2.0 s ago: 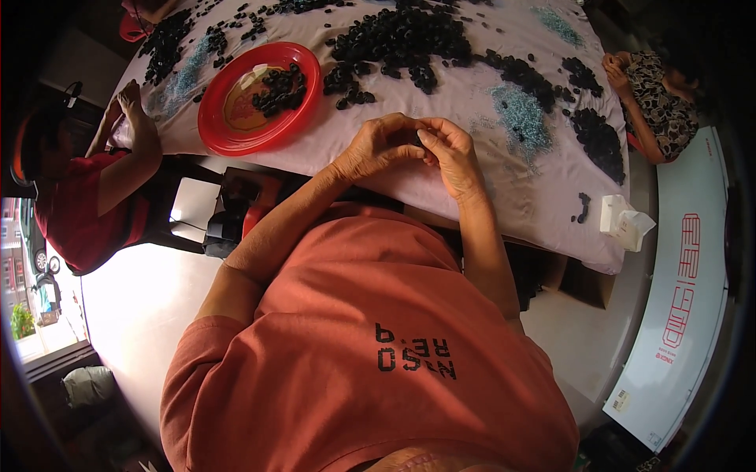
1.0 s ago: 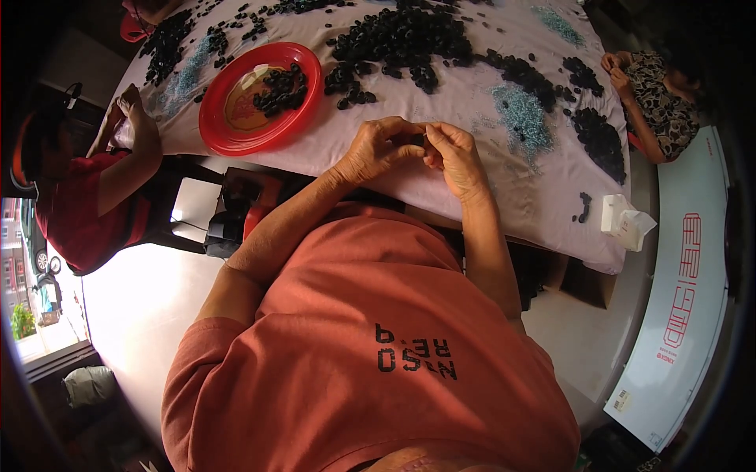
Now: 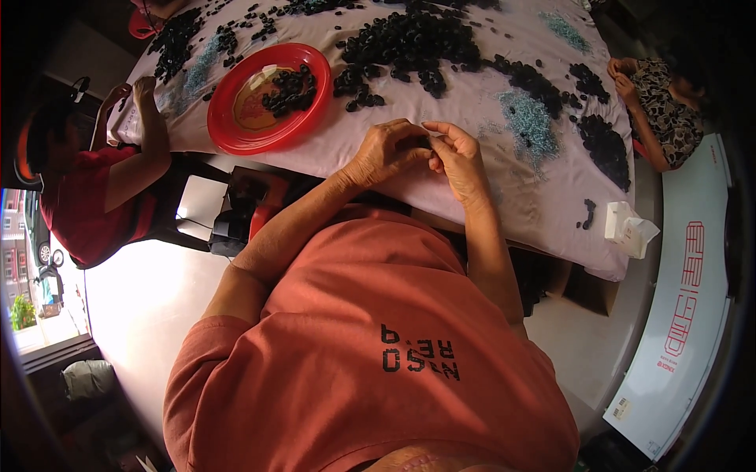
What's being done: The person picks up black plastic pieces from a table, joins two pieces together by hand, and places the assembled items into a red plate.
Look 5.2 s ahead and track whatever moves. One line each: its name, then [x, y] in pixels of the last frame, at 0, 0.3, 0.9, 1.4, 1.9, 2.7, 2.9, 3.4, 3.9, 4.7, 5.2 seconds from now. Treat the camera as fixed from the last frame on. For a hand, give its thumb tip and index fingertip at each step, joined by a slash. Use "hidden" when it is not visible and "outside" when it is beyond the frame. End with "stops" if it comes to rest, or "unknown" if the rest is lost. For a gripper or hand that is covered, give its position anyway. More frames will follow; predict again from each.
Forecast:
black plastic piece: hidden hidden hidden hidden [403, 126] [411, 135] [463, 119] [477, 121] [483, 123] [477, 123] [448, 124]
left hand: [425, 154]/[423, 135] [367, 103]/[357, 84] [314, 95]/[315, 81] [385, 112]/[384, 100] [400, 133]/[404, 121] [401, 135]/[404, 130] [398, 123]/[403, 121] stops
right hand: [430, 136]/[423, 127] [459, 126]/[453, 120] [463, 126]/[456, 120] [458, 129]/[454, 119] [449, 129]/[446, 118] [410, 142]/[414, 136] [458, 124]/[462, 123] [476, 126]/[481, 125] [478, 125]/[482, 125] [476, 125]/[478, 123] [449, 128]/[453, 125]

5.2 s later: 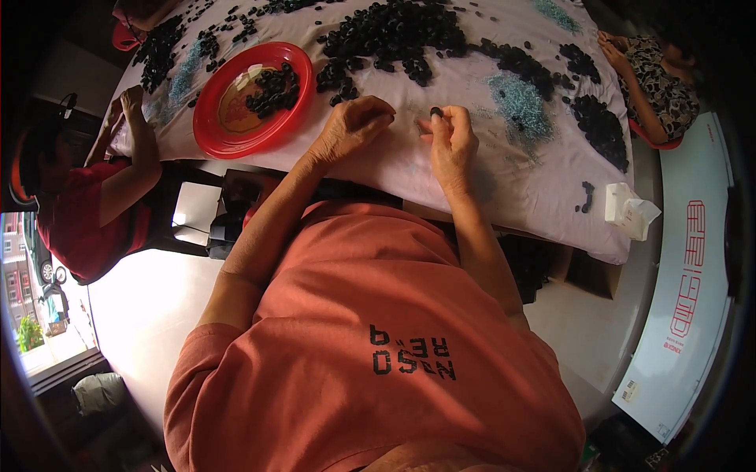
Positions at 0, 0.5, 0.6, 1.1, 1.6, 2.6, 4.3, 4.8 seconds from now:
black plastic piece: [436, 112] [461, 110] [453, 109] [447, 111] [478, 109] [447, 112] [458, 108] [480, 111]
left hand: [387, 119]/[390, 115] [387, 121]/[392, 116] [391, 122]/[398, 115] [409, 126]/[411, 120] [388, 118]/[388, 111] [389, 122]/[391, 114] stops
right hand: [437, 116]/[441, 113] [458, 111]/[459, 110] [454, 111]/[455, 109] [445, 115]/[447, 112] [473, 112]/[475, 110] [451, 118]/[459, 112] [460, 113]/[462, 106] [480, 115]/[483, 114]

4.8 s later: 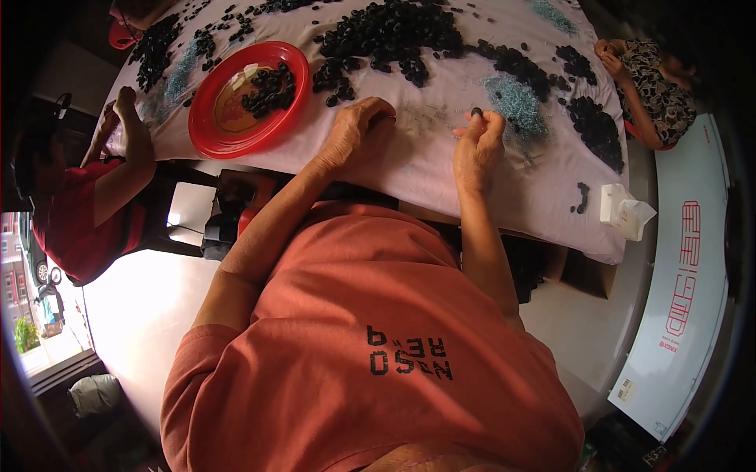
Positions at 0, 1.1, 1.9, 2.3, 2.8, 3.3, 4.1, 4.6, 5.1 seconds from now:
black plastic piece: [476, 112] [482, 112] [454, 110] [439, 107] [403, 119] [407, 116] [403, 118] [408, 116] [410, 115]
left hand: [389, 123]/[390, 115] [389, 123]/[390, 116] [389, 124]/[391, 115] [387, 124]/[389, 117] [385, 124]/[388, 113] [386, 120]/[390, 110] [391, 124]/[391, 113] [349, 102]/[351, 84] [349, 107]/[348, 86]
right hand: [476, 116]/[479, 115] [479, 118]/[481, 116] [455, 116]/[459, 112] [438, 113]/[440, 109] [404, 123]/[409, 119] [411, 119]/[408, 116] [408, 120]/[404, 119] [411, 118]/[408, 115] [414, 118]/[411, 115]

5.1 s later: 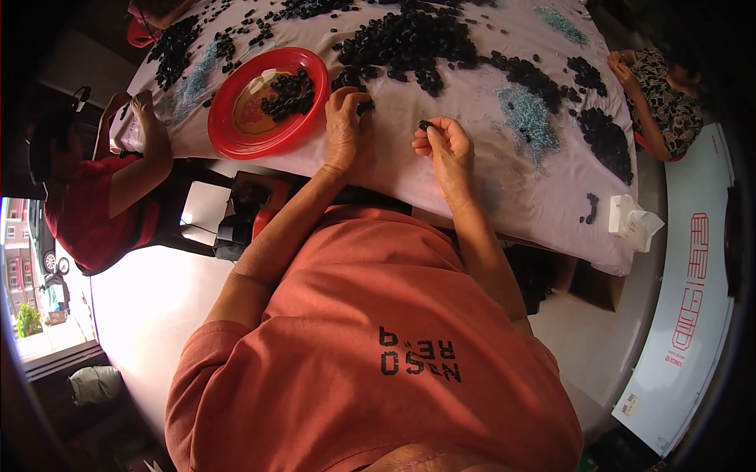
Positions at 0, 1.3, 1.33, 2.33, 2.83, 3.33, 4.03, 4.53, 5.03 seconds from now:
left hand: [365, 115]/[365, 94] [393, 128]/[394, 118] [392, 128]/[394, 119] [395, 133]/[403, 125] [401, 135]/[407, 126] stops

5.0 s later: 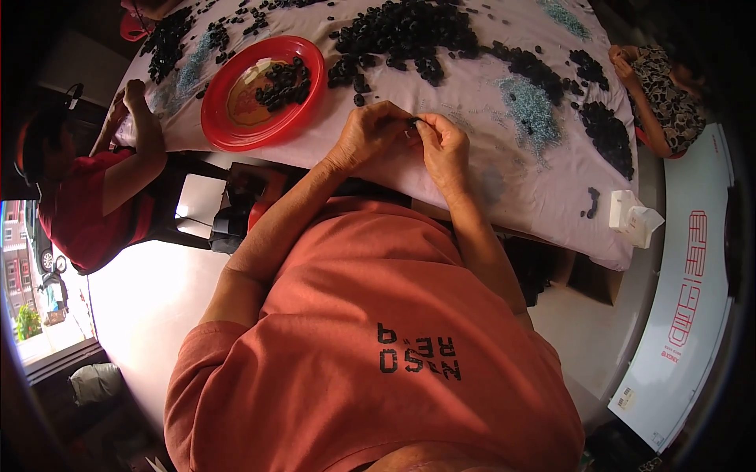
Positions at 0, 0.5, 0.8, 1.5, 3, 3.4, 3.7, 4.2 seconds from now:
left hand: [401, 127]/[406, 120] [406, 133]/[409, 122] [409, 137]/[411, 116] [418, 145]/[418, 117] [418, 148]/[417, 118] [416, 146]/[415, 122] stops

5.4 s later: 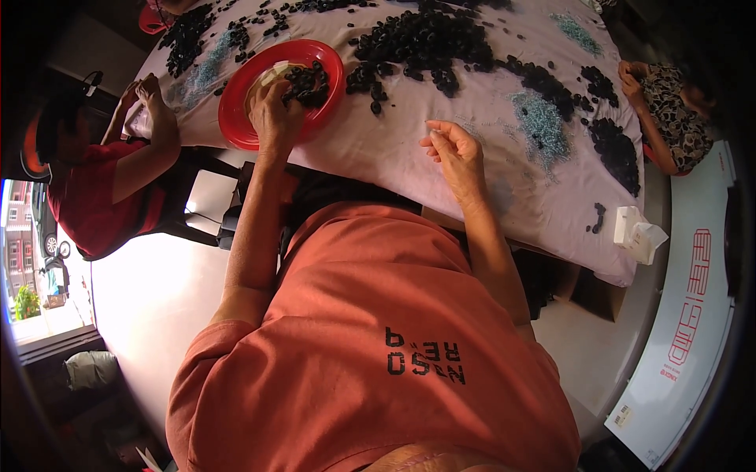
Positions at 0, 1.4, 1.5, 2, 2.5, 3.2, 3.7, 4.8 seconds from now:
black plastic piece: [376, 107] [383, 112] [385, 114] [409, 132] stops
left hand: [294, 97]/[290, 83] [381, 121]/[385, 102] [385, 124]/[386, 105] [379, 104]/[379, 91] [383, 101]/[387, 93] [403, 123]/[410, 117] [406, 124]/[411, 120] unknown
right hand: [433, 134]/[427, 125] [480, 127]/[479, 115] [478, 126]/[477, 114] [475, 126]/[475, 115] [471, 125]/[472, 114] [482, 129]/[483, 116] stops

